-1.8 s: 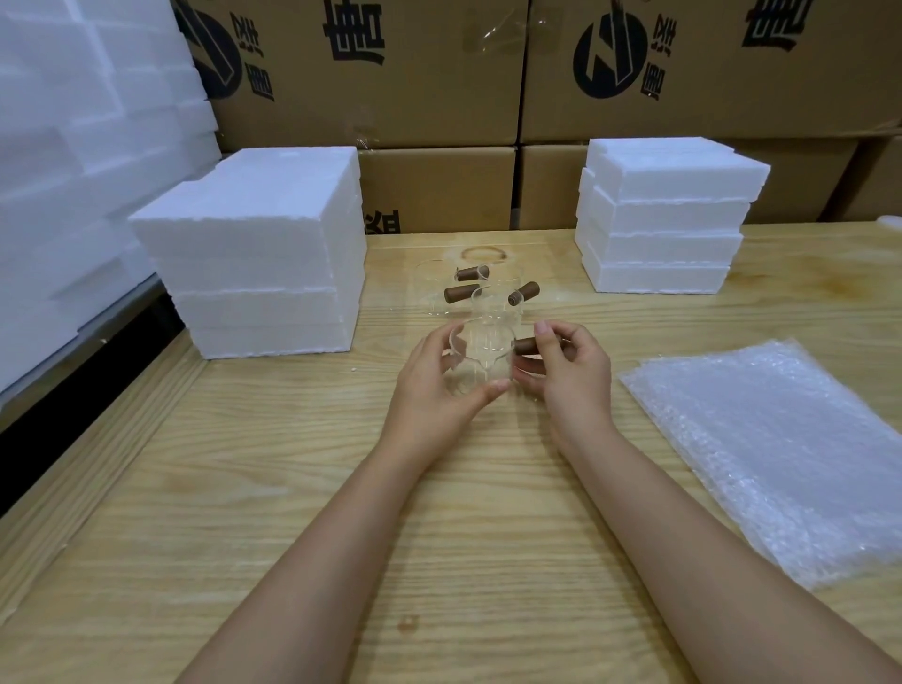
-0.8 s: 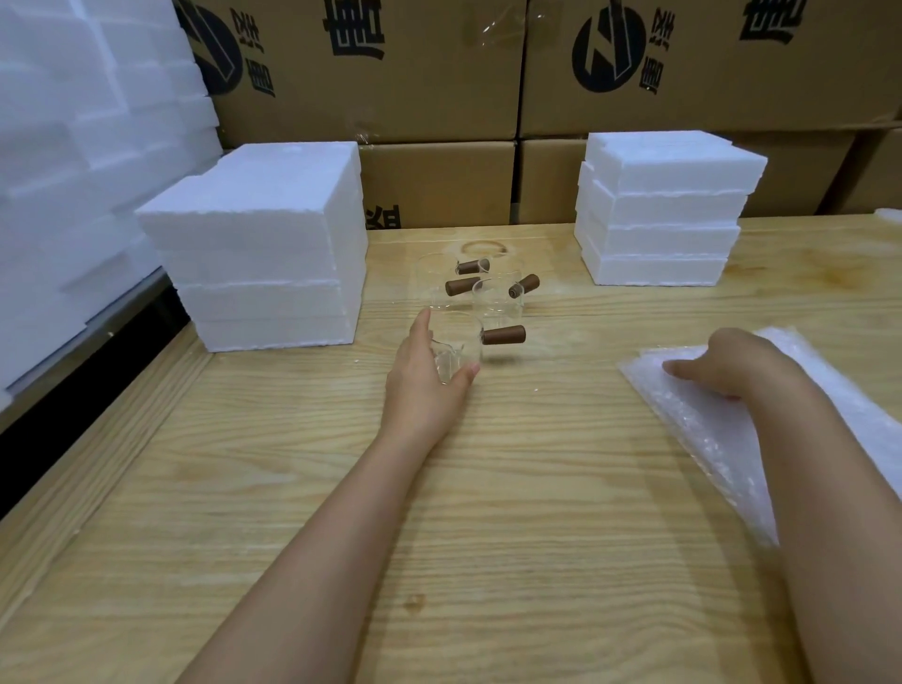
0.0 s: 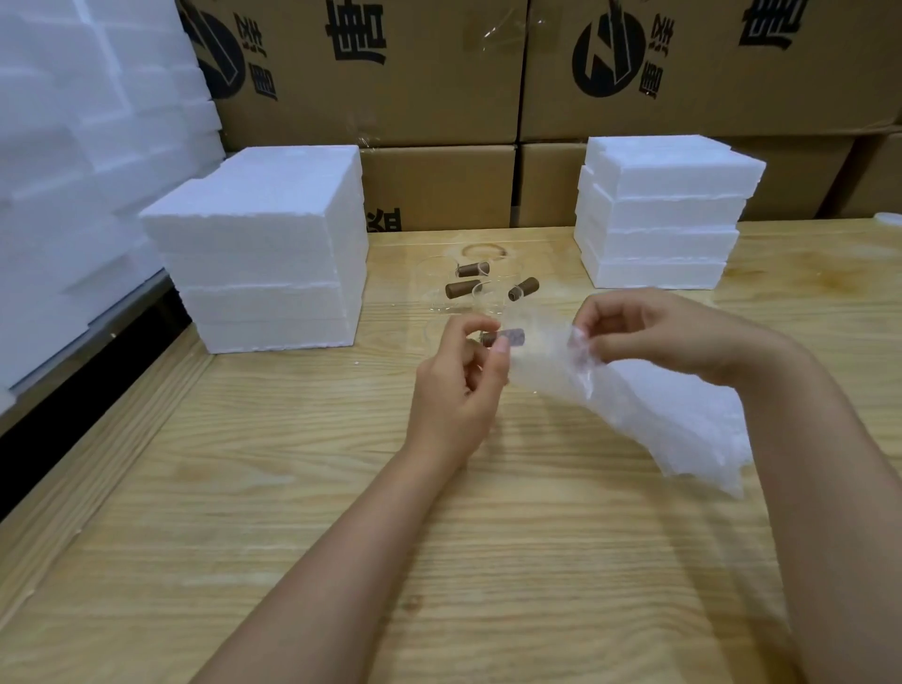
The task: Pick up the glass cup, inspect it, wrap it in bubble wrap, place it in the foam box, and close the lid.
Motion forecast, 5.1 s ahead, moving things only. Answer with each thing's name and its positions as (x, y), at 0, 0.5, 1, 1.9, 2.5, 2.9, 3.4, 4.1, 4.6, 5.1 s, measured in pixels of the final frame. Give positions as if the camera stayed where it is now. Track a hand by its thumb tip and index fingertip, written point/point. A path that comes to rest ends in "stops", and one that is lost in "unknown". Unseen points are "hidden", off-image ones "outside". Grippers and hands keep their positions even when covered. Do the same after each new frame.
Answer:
glass cup with wooden handle: (458, 346) (458, 346) (458, 346) (486, 256) (474, 320) (475, 342) (477, 296) (452, 314) (439, 331) (418, 330)
bubble wrap bag: (620, 392) (590, 363) (560, 399) (521, 387) (455, 352) (472, 352) (472, 296) (485, 304) (465, 313) (466, 293)
left hand: (505, 338)/(504, 327) (519, 356)/(532, 399) (500, 361)/(504, 362) (475, 342)/(481, 347) (417, 279)/(422, 284) (444, 269)/(458, 284) (364, 276)/(345, 236) (469, 305)/(463, 293) (463, 293)/(449, 283) (430, 295)/(456, 284)
right hand: (587, 353)/(577, 351) (613, 289)/(609, 299) (583, 309)/(569, 322) (556, 255)/(546, 258) (528, 281)/(523, 286) (479, 301)/(487, 305) (532, 271)/(526, 270) (511, 305)/(504, 301) (479, 338)/(481, 350) (635, 231)/(588, 232)

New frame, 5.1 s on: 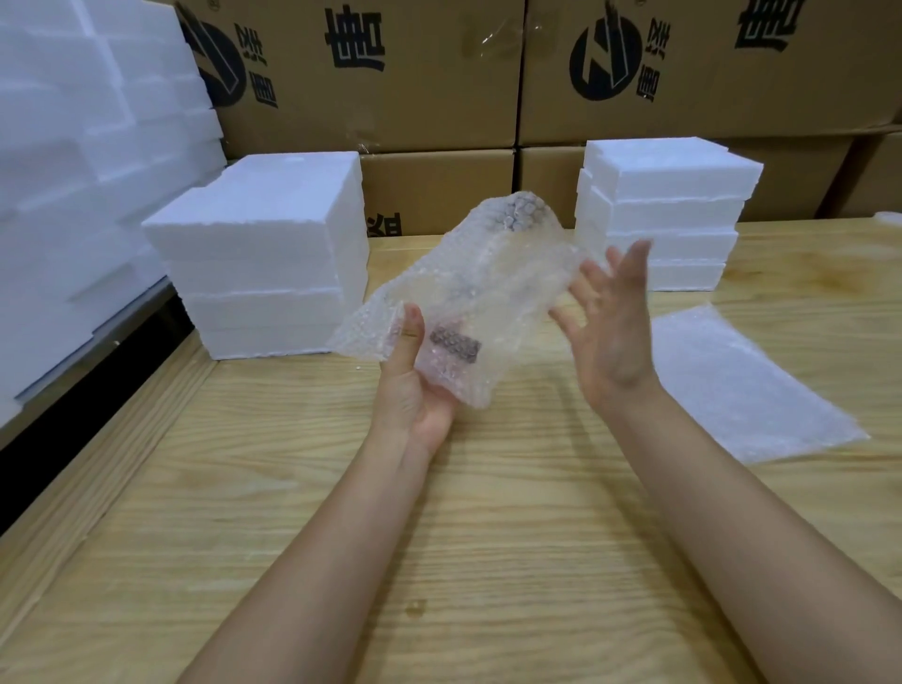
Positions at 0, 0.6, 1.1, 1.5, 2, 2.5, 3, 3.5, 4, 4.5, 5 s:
glass cup with wooden handle: (419, 336) (481, 342) (473, 372) (487, 391) (507, 381) (497, 373) (486, 361) (491, 372) (508, 356) (456, 346) (442, 360)
bubble wrap bag: (465, 299) (529, 285) (501, 309) (496, 368) (518, 384) (508, 376) (496, 368) (494, 373) (508, 357) (465, 343) (447, 358)
left hand: (430, 301)/(456, 289) (478, 315)/(458, 305) (470, 347)/(472, 329) (498, 366)/(497, 339) (522, 359)/(512, 308) (464, 381)/(490, 313) (482, 362)/(479, 311) (484, 357)/(483, 337) (513, 382)/(513, 311) (487, 362)/(443, 332) (489, 342)/(412, 276)
right hand: (633, 235)/(586, 235) (544, 269)/(529, 273) (543, 275)/(525, 275) (506, 336)/(491, 294) (535, 354)/(492, 314) (506, 381)/(487, 354) (469, 351)/(468, 336) (500, 350)/(484, 334) (520, 371)/(503, 360) (512, 333)/(505, 320) (531, 311)/(533, 283)

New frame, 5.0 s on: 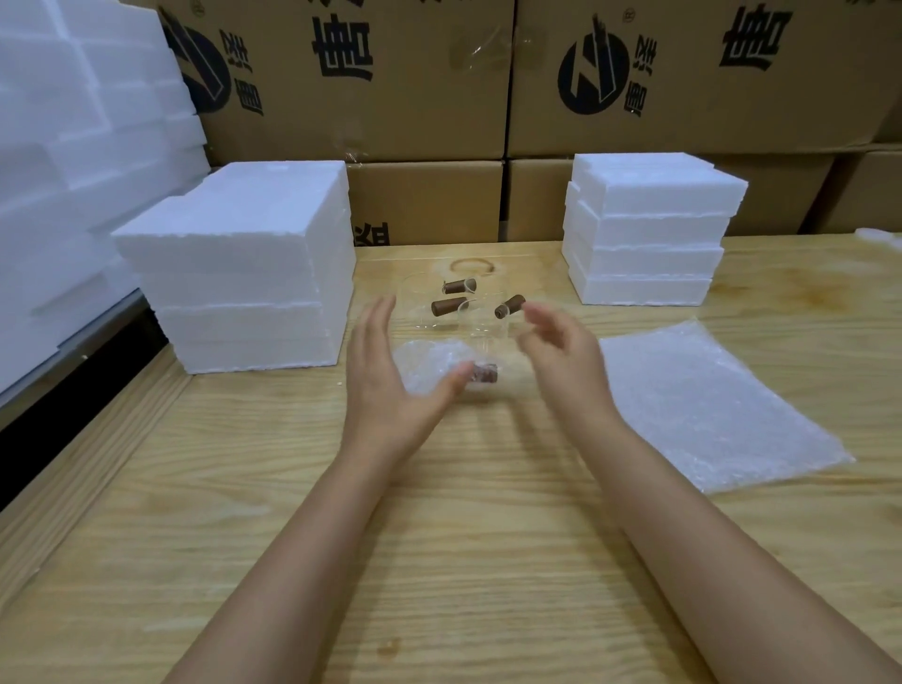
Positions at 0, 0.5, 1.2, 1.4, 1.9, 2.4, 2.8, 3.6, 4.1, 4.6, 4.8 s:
white foam box tray: (664, 189) (664, 189) (656, 163) (623, 164) (586, 341) (578, 380) (604, 352) (499, 479) (489, 486) stops
white foam box lid: (658, 230) (658, 230) (652, 209) (617, 217) (573, 430) (582, 438) stops
left hand: (472, 360)/(395, 290) (571, 192)/(551, 188) (573, 175)/(577, 173) (518, 172)/(535, 180) (457, 365)/(474, 342) (473, 397)/(475, 388) (546, 383)/(530, 353) (391, 432)/(349, 477) (374, 357)/(361, 357) (442, 394)/(416, 335) (441, 374)/(431, 325)
right hand: (516, 327)/(519, 299) (759, 184)/(774, 192) (753, 152)/(715, 170) (722, 161)/(694, 197) (708, 354)/(685, 367) (709, 374)/(677, 412) (713, 350)/(700, 384) (595, 484)/(603, 456) (570, 348)/(564, 357) (484, 364)/(479, 357) (486, 349)/(482, 345)

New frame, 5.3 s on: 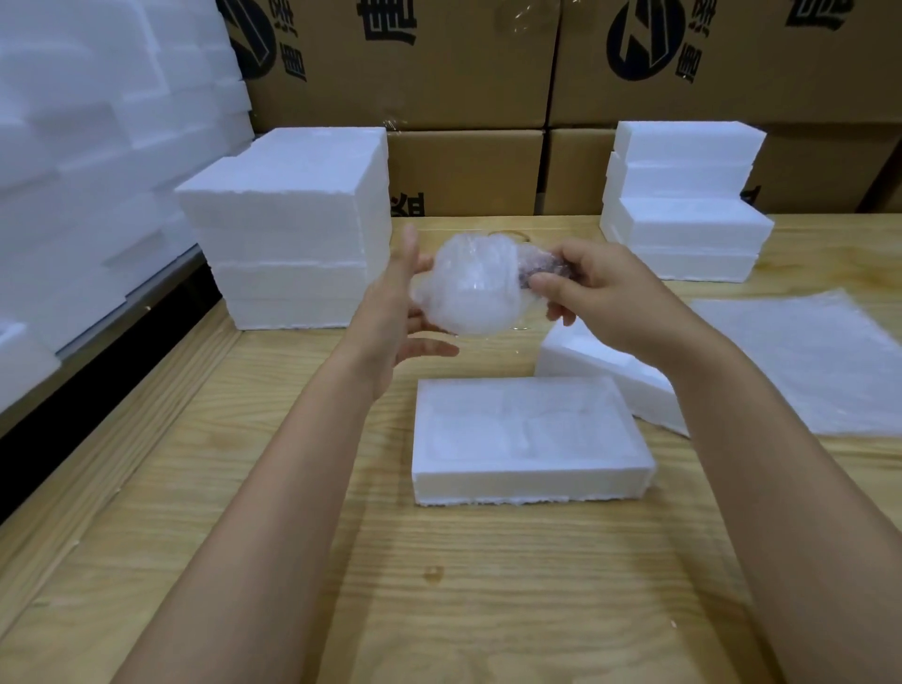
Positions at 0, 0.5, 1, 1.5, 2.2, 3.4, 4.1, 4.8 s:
glass cup with wooden handle: (474, 285) (489, 299) (492, 287) (497, 304) (495, 345) (479, 411) stops
bubble wrap bag: (482, 283) (492, 298) (501, 284) (506, 303) (504, 343) (489, 412) stops
white foam box lid: (627, 372) (627, 372) (627, 372) (627, 372) (627, 372) (627, 372) (657, 370) (567, 286)
left hand: (418, 227)/(452, 261) (427, 251)/(461, 301) (489, 311)/(454, 230) (494, 355)/(484, 267) (478, 367)/(483, 346) (467, 394)/(488, 361) (459, 340)/(471, 337) (483, 304)/(466, 227)
right hand: (529, 277)/(528, 283) (536, 292)/(533, 319) (543, 282)/(558, 274) (553, 326)/(561, 293) (547, 339)/(545, 337) (505, 391)/(503, 373) (611, 363)/(631, 364) (573, 246)/(555, 221)

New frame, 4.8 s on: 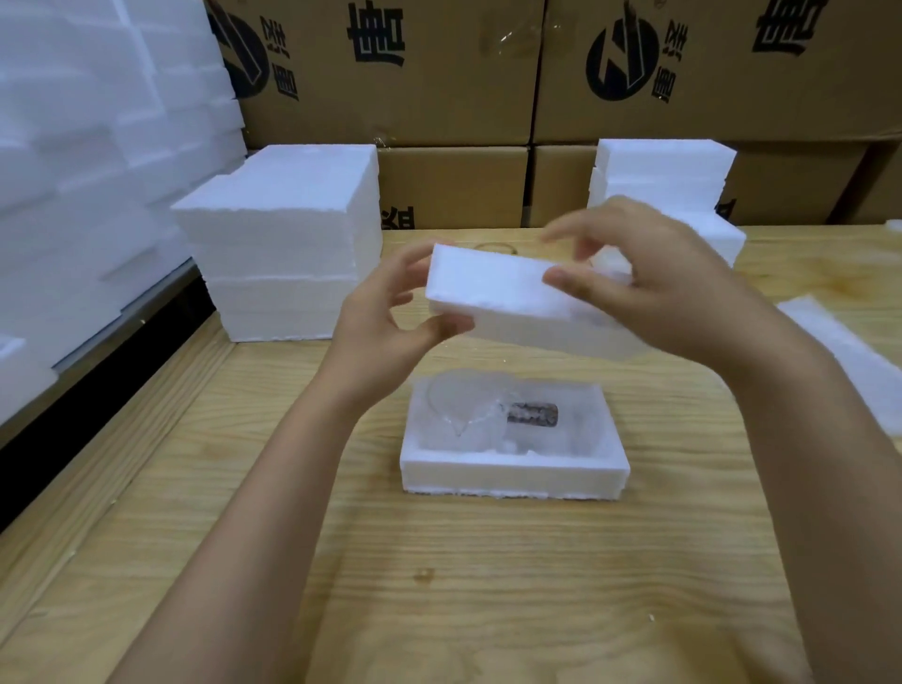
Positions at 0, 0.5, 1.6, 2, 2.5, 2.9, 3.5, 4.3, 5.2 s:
white foam box tray: (513, 440) (513, 440) (513, 440) (509, 483) (518, 453) (516, 434) (290, 420) (270, 379) (270, 379)
white foam box lid: (543, 300) (523, 359) (521, 399) (520, 402) (520, 380) (518, 370) (285, 357) (268, 322) (268, 322)
glass cup with wooden handle: (505, 304) (505, 304) (505, 304) (505, 304) (505, 304) (505, 304) (505, 304) (505, 304) (504, 364)
left hand: (468, 316)/(452, 244) (438, 298)/(427, 351) (430, 336)/(431, 321) (438, 416)/(451, 358) (439, 458)/(440, 337) (426, 403)/(441, 338) (240, 388)/(222, 317) (190, 361)/(125, 288) (509, 391)/(481, 329)
right hand: (550, 263)/(534, 238) (588, 307)/(578, 346) (583, 331)/(564, 328) (583, 476)/(571, 370) (590, 485)/(582, 348) (604, 433)/(579, 350) (339, 386)/(363, 303) (380, 306)/(413, 262) (495, 376)/(499, 374)

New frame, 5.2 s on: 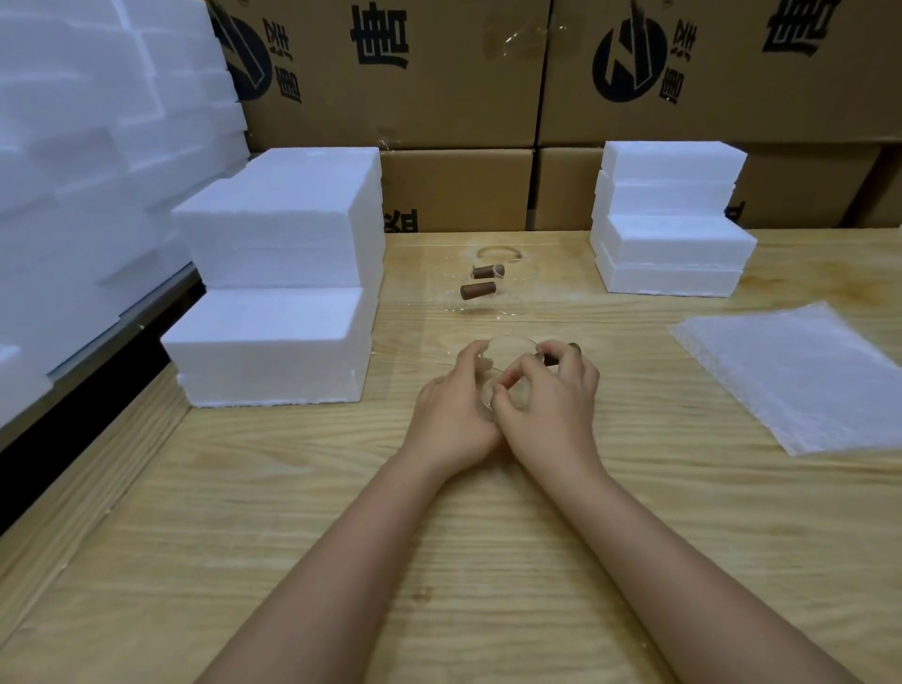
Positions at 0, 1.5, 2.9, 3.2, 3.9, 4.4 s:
glass cup with wooden handle: (507, 372) (514, 377) (497, 357) (506, 351) (509, 375) (502, 366)
left hand: (513, 400)/(484, 336) (517, 409)/(506, 335) (526, 389)/(494, 325) (545, 413)/(474, 287) (515, 400)/(509, 327) (508, 400)/(502, 323)
right hand: (498, 384)/(502, 382) (483, 351)/(548, 347) (560, 336)/(551, 340) (570, 322)/(556, 341) (525, 325)/(520, 350) (465, 390)/(520, 343)

